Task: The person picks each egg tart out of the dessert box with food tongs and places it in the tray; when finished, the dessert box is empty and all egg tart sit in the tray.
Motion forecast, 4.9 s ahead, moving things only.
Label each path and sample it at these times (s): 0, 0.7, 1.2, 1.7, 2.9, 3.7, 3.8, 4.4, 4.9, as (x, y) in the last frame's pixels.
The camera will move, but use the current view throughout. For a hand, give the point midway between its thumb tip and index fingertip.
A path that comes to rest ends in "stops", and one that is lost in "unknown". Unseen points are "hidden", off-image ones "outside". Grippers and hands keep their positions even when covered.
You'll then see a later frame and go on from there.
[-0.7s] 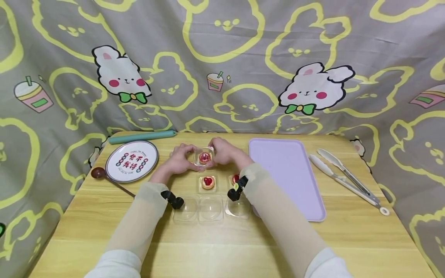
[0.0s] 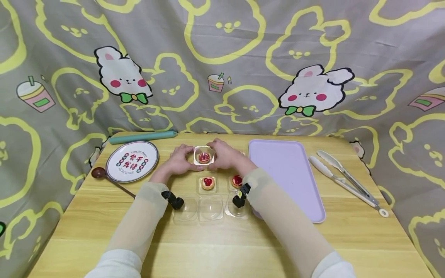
clear plastic dome lid: (204, 155) (213, 151) (221, 157) (228, 169) (234, 181) (236, 187) (235, 188) (215, 186) (180, 191)
left hand: (200, 160) (197, 157) (209, 156) (222, 168) (222, 179) (226, 182) (226, 183) (206, 185) (171, 192)
right hand: (207, 156) (216, 152) (225, 159) (233, 170) (243, 178) (243, 181) (242, 182) (222, 186) (187, 191)

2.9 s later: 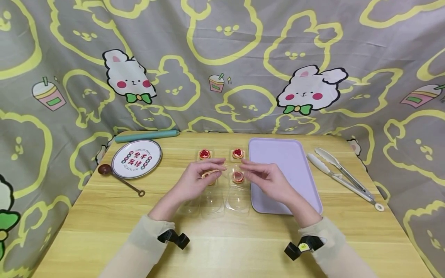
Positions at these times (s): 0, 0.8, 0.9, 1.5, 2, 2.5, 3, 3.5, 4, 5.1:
clear plastic dome lid: (233, 174) (235, 179) (234, 180) (216, 179) (183, 183) (165, 196) (162, 201) stops
left hand: (223, 173) (226, 176) (226, 177) (207, 179) (174, 185) (155, 194) (152, 200) (154, 203) (153, 189) (207, 174)
right hand: (242, 172) (242, 175) (241, 176) (222, 179) (189, 185) (169, 193) (167, 200) (169, 202) (179, 187) (271, 159)

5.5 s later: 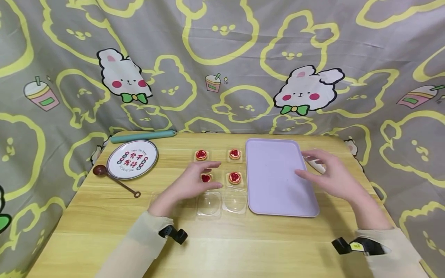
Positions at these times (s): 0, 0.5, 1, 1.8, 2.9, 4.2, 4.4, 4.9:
white-tipped metal food tongs: (339, 177) (339, 177) (339, 177) (341, 174) (312, 162) (263, 169) stops
left hand: (222, 175) (231, 174) (232, 178) stops
right hand: (300, 163) (330, 170) (338, 177) (337, 174) (309, 166) (262, 173) stops

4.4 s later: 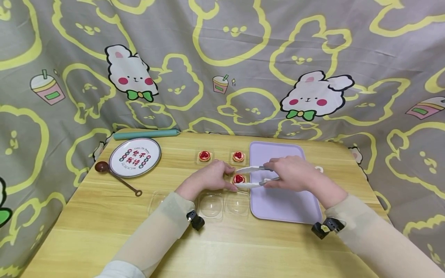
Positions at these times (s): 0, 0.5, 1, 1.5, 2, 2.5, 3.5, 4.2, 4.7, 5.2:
white-tipped metal food tongs: (269, 175) (270, 175) (286, 160) (291, 150) (290, 149) (291, 148) (265, 158) (241, 171) (235, 173) (234, 173)
egg tart with red topping: (239, 180) (240, 179) (252, 161) (261, 150) stops
left hand: (237, 181) (237, 181) (237, 181) (237, 181) (237, 181) (237, 179) (206, 180) stops
right hand: (266, 178) (267, 178) (282, 163) (288, 152) (285, 150) (288, 148) (262, 160) (238, 172) (233, 177) (232, 177)

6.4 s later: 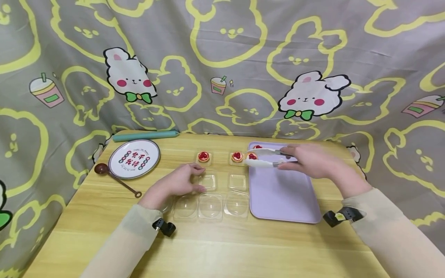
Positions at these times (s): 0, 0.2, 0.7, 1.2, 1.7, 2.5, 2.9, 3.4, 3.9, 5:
white-tipped metal food tongs: (282, 158) (292, 156) (309, 155) (308, 155) (310, 155) (310, 151) (295, 149) (282, 149) (267, 151) (269, 150)
egg tart with red topping: (252, 158) (263, 155) (281, 151) stops
left hand: (205, 180) (205, 180) (205, 180) (205, 180) (206, 180) (219, 161) (233, 154) (236, 156) stops
right hand: (280, 162) (292, 159) (306, 157) (306, 161) (309, 156) (309, 151) (294, 149) (279, 149) (263, 152) (266, 152)

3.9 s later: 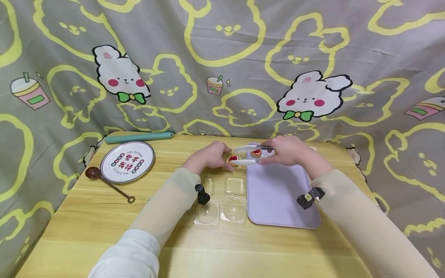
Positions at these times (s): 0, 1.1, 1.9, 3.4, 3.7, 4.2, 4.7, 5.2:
white-tipped metal food tongs: (266, 154) (267, 153) (290, 164) (279, 151) (269, 149) (249, 150) (228, 150) (224, 151)
egg tart with red topping: (234, 160) (238, 155) (259, 165) stops
left hand: (234, 161) (234, 162) (233, 160) (202, 154) (198, 157) stops
right hand: (261, 155) (265, 155) (287, 167) (275, 151) (266, 149) (244, 150) (223, 152) (222, 156)

